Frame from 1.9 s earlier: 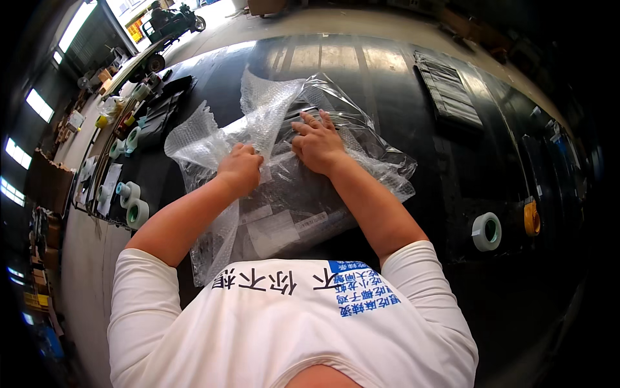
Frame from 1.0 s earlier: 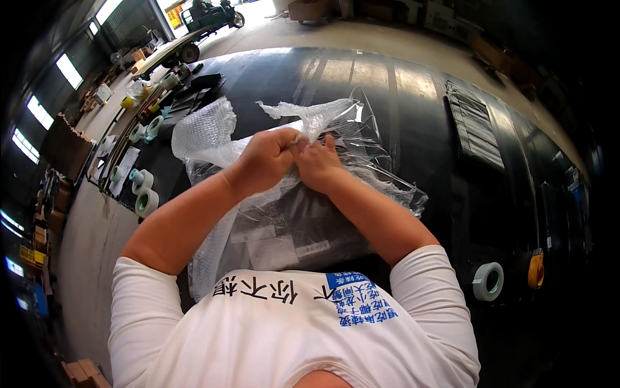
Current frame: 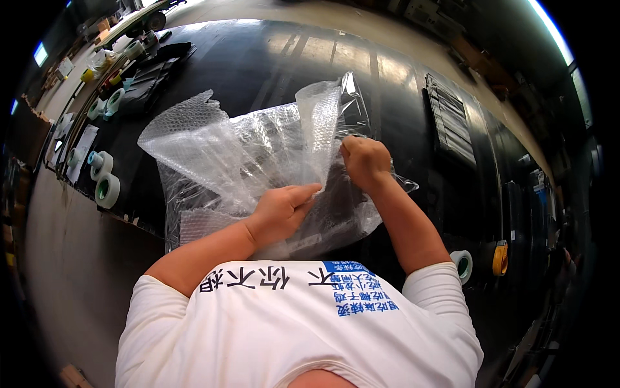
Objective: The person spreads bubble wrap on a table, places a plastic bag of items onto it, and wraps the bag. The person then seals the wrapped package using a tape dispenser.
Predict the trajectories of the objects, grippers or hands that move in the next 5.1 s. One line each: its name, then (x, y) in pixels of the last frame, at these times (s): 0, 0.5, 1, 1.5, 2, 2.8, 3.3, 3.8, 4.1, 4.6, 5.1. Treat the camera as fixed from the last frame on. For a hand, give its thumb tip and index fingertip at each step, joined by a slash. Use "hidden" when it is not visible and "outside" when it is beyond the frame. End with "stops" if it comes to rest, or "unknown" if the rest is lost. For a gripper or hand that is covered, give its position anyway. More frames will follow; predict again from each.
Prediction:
clear bubble wrap sheet: (266, 160) (262, 159) (265, 161) (264, 154) (273, 161) (286, 162) (291, 166) (311, 172) (309, 171) (293, 173) (302, 173)
plastic bag of dark items: (286, 179) (277, 177) (283, 186) (279, 178) (280, 179) (294, 193) (303, 191) (311, 188) (300, 176) (274, 179) (304, 185)
yellow tape dispenser with tape roll: (500, 259) (500, 259) (500, 259) (500, 259) (500, 259) (500, 259) (500, 259) (500, 259) (503, 260) (493, 262) (488, 230)
left hand: (312, 203)/(319, 187) (301, 217)/(314, 206) (299, 218)/(310, 209) (300, 217)/(313, 208) (284, 237)/(300, 231) (319, 205)/(331, 185) (319, 224)/(326, 222) (302, 251)/(316, 215) (273, 248)/(283, 211) (259, 251)/(275, 214) (298, 254)/(308, 218)
right hand: (345, 150)/(347, 151) (340, 154)/(337, 126) (305, 133)/(291, 131) (322, 128)/(303, 118) (378, 199)/(376, 196) (329, 215)/(338, 188) (334, 201)/(362, 172) (369, 252)/(374, 232) (495, 266)/(504, 264) (490, 261)/(501, 256) (502, 245)/(498, 226)

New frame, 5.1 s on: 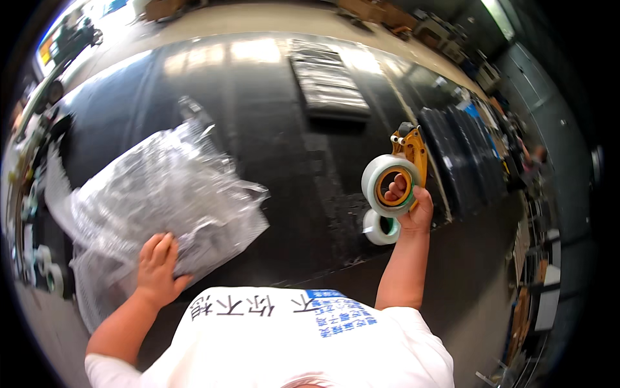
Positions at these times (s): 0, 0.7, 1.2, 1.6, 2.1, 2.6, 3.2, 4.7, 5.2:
clear bubble wrap sheet: (155, 204) (124, 219) (130, 214) (135, 214) (129, 215) (116, 218) (138, 215) (143, 216) (106, 229)
plastic bag of dark items: (163, 213) (113, 250) (122, 242) (124, 237) (112, 251) (112, 251) (143, 237) (156, 232) (143, 247)
yellow tape dispenser with tape roll: (397, 175) (225, 221) (218, 229) (242, 268) (220, 234) (185, 223) (226, 268) (301, 299) (331, 251)
left hand: (186, 279)/(175, 243) (195, 256)/(186, 231) (194, 240)/(185, 229) (199, 241)/(187, 225) (178, 211)/(188, 212) (170, 194)/(181, 204) (186, 189)/(183, 193) (232, 251)/(221, 204) (161, 262)/(162, 240)
right hand: (415, 188)/(404, 167) (211, 221)/(224, 187) (207, 235)/(219, 195) (231, 279)/(248, 238) (218, 249)/(233, 196) (189, 240)/(189, 191) (222, 289)/(229, 241) (274, 304)/(289, 292) (346, 262)/(332, 247)

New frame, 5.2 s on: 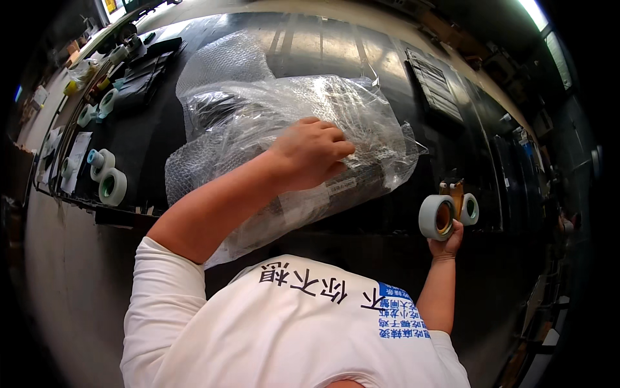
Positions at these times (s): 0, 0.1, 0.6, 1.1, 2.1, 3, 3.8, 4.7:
clear bubble wrap sheet: (271, 131) (284, 138) (275, 139) (253, 142) (269, 136) (297, 139) (255, 140) (239, 138)
plastic bag of dark items: (295, 165) (298, 158) (283, 159) (284, 158) (284, 158) (299, 159) (274, 154) (251, 152)
yellow tape dispenser with tape roll: (441, 211) (424, 210) (424, 196) (424, 196) (424, 196) (424, 196) (447, 172) (292, 185)
left hand: (337, 176)/(344, 156) (277, 174)/(285, 155) (222, 158)/(200, 139) (230, 135)/(225, 135) (159, 101)/(157, 91) (239, 205)/(251, 188) (251, 205)/(262, 190) (253, 164)/(259, 115)
right hand: (453, 220)/(443, 207) (434, 216)/(426, 207) (384, 151)/(399, 134) (247, 93)/(255, 87) (238, 189)/(241, 174) (354, 189)/(357, 170) (452, 176)/(454, 164) (285, 190)/(296, 157)

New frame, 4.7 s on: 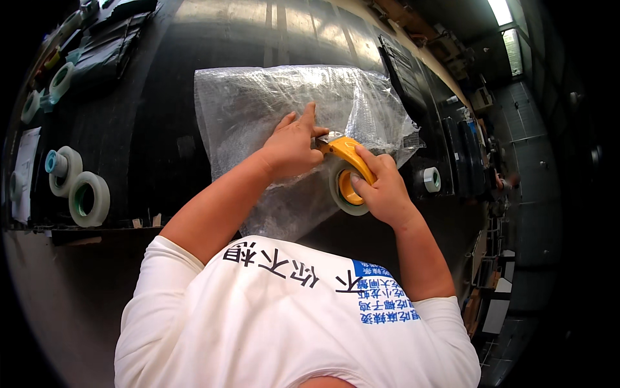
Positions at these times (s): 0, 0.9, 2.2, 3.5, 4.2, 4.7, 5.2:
clear bubble wrap sheet: (295, 126) (309, 136) (335, 124) (319, 133) (320, 133) (322, 124) (307, 134)
plastic bag of dark items: (305, 141) (315, 151) (337, 153) (321, 150) (321, 146) (326, 136) (313, 144)
yellow tape dispenser with tape roll: (351, 175) (370, 254) (409, 179) (392, 200) (375, 242) (401, 210) (404, 171)
left hand: (312, 154)/(312, 103) (306, 163)/(320, 138) (390, 118)/(374, 140) (356, 139)/(354, 114) (363, 180)/(377, 154) (382, 153)/(381, 124) (294, 136)/(273, 103)
right hand: (356, 181)/(360, 151) (370, 280)/(376, 253) (417, 187)/(419, 163) (390, 209)/(397, 185) (378, 242)/(374, 229) (411, 213)/(405, 205) (410, 171)/(409, 169)

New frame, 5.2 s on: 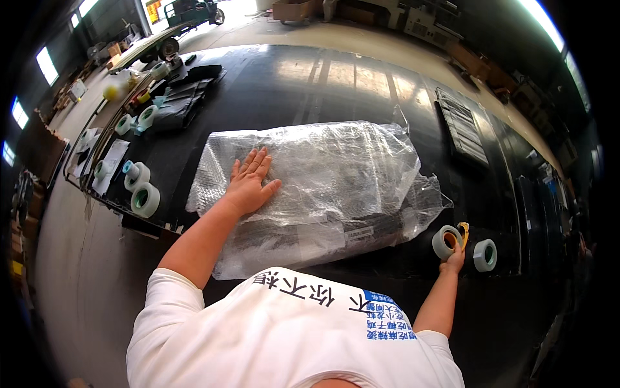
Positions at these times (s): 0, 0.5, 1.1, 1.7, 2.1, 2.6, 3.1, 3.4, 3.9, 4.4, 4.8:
clear bubble wrap sheet: (315, 189) (305, 184) (306, 187) (318, 187) (315, 190) (319, 188) (306, 189) (311, 198) (323, 198) (335, 193) (334, 194)
plastic bag of dark items: (320, 199) (312, 192) (310, 189) (326, 194) (322, 197) (325, 192) (313, 192) (319, 199) (329, 200) (338, 198) (336, 201)
left hand: (284, 187)/(273, 157) (214, 134)/(207, 145) (249, 150)/(249, 151) (232, 175)/(231, 177) (216, 195)/(216, 193) (254, 260)/(261, 263) (261, 265)/(265, 260) (296, 286)/(301, 272) (286, 295)/(294, 283) (259, 250)/(273, 247) (270, 233)/(273, 233)
right hand: (459, 241)/(460, 239) (415, 172)/(416, 160) (280, 127)/(289, 130) (232, 176)/(231, 159) (231, 202)/(223, 185) (244, 237)/(241, 223) (260, 251)/(263, 245) (287, 271)/(290, 267) (270, 254)/(271, 247) (265, 263)/(260, 246) (336, 247)/(352, 224)

